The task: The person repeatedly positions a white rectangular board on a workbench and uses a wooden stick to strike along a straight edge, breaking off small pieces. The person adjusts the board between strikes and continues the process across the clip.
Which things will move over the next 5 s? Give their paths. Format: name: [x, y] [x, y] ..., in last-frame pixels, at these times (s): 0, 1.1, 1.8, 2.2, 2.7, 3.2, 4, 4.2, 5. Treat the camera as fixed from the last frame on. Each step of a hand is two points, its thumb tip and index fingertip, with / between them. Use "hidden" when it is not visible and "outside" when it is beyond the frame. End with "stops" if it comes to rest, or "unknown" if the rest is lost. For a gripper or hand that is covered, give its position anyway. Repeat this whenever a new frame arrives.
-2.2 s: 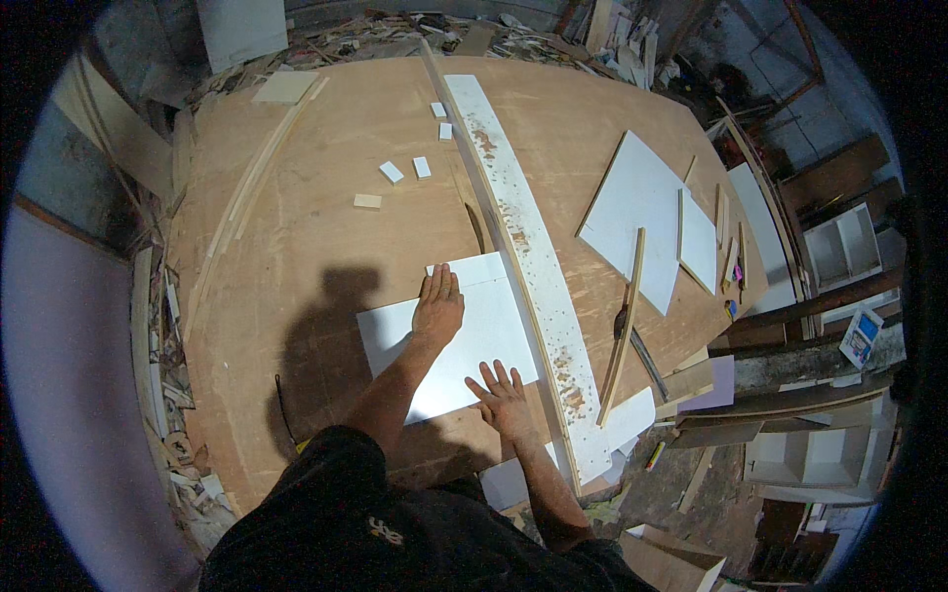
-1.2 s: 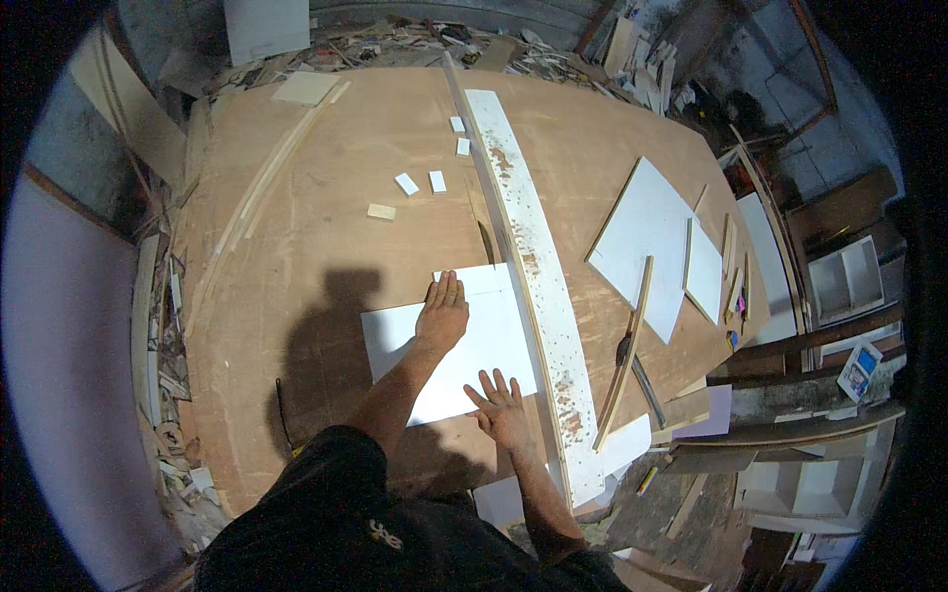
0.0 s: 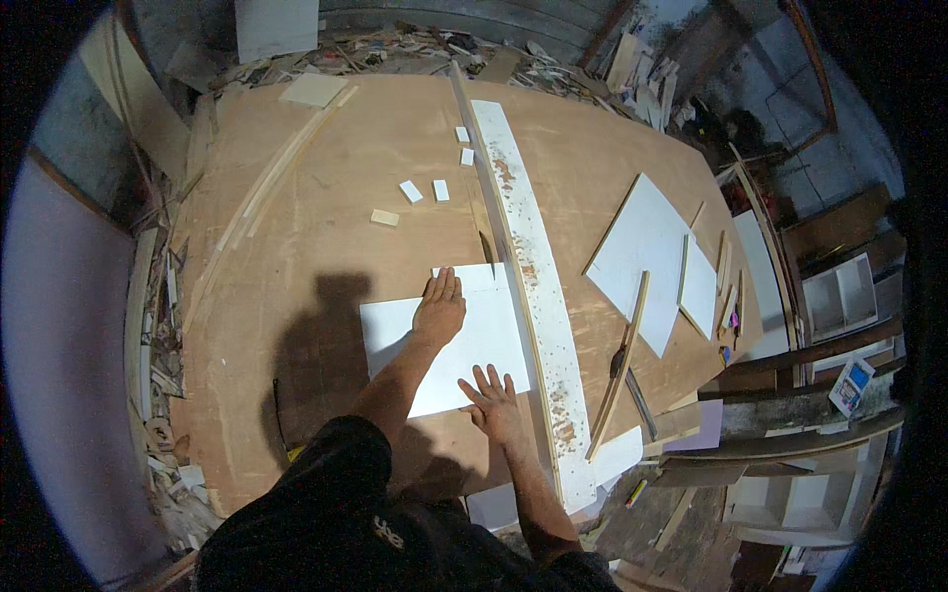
large white rectangular board: [446, 351] [449, 341] [447, 339] [450, 339] [451, 340] [448, 343] [447, 342] [446, 343] [444, 332]
long wooden stick: [624, 366] [624, 366] [635, 340] [584, 280] [582, 265] [588, 259] [600, 280] [584, 310] [530, 565]
left hand: [462, 302]/[453, 278] [462, 292]/[453, 269] [458, 291]/[451, 270] [461, 292]/[455, 270] [466, 293]/[458, 270] [464, 291]/[456, 270] [462, 291]/[455, 269] [462, 291]/[455, 269] [453, 281]/[449, 260]

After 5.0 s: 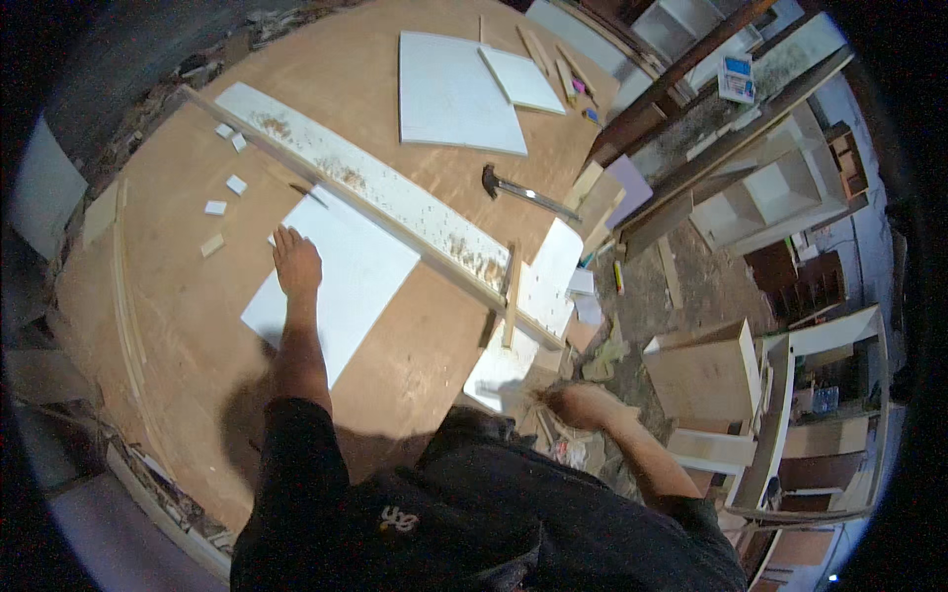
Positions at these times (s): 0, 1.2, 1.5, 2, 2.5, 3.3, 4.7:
long wooden stick: [570, 401] [341, 142] [323, 145] [317, 157] [327, 169] [331, 170] [336, 175]
right hand: [561, 412]/[543, 397] [372, 137]/[361, 141] [359, 133]/[349, 137] [352, 144]/[342, 147] [366, 161]/[355, 160] [372, 164]/[361, 161] [376, 167]/[367, 165]

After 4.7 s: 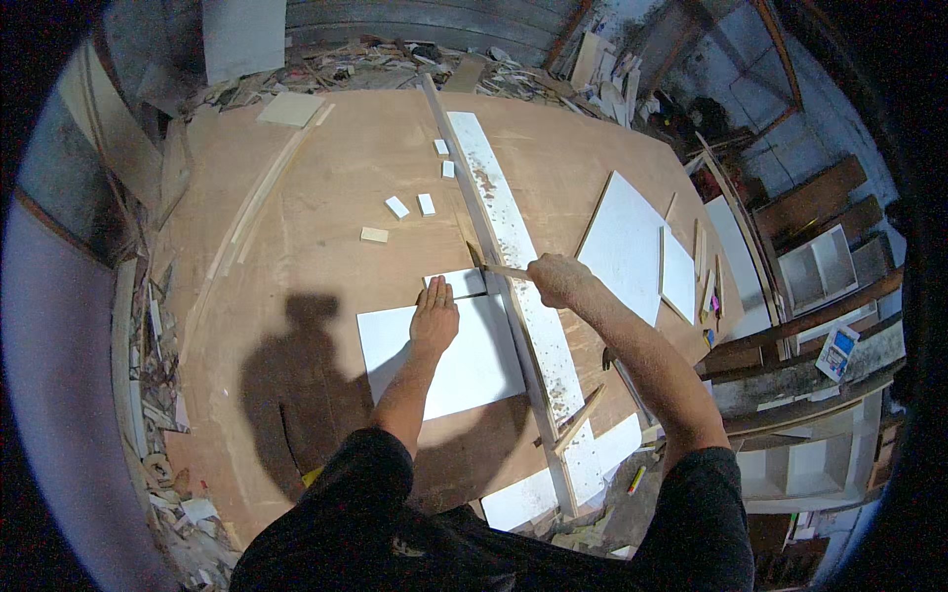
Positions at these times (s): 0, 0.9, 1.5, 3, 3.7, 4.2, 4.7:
large white rectangular board: [443, 354] [448, 374] [435, 454] [432, 450] [452, 427] [455, 422] [456, 411]
narrow white board strip: [459, 284] [456, 299] [451, 384] [447, 376] [476, 347] [478, 349] [477, 338]
long wooden stick: [520, 274] [526, 293] [589, 409] [435, 468] [482, 433] [487, 430] [484, 416]
left hand: [453, 306]/[444, 283] [455, 325]/[445, 302] [474, 413]/[463, 383] [434, 397]/[415, 358] [464, 368]/[450, 336] [458, 378]/[455, 349] [466, 375]/[455, 346]
right hand: [550, 290]/[543, 282] [555, 315]/[549, 309] [602, 455]/[607, 435] [452, 511]/[465, 489] [492, 475]/[504, 455] [495, 473]/[510, 452] [491, 462]/[505, 441]

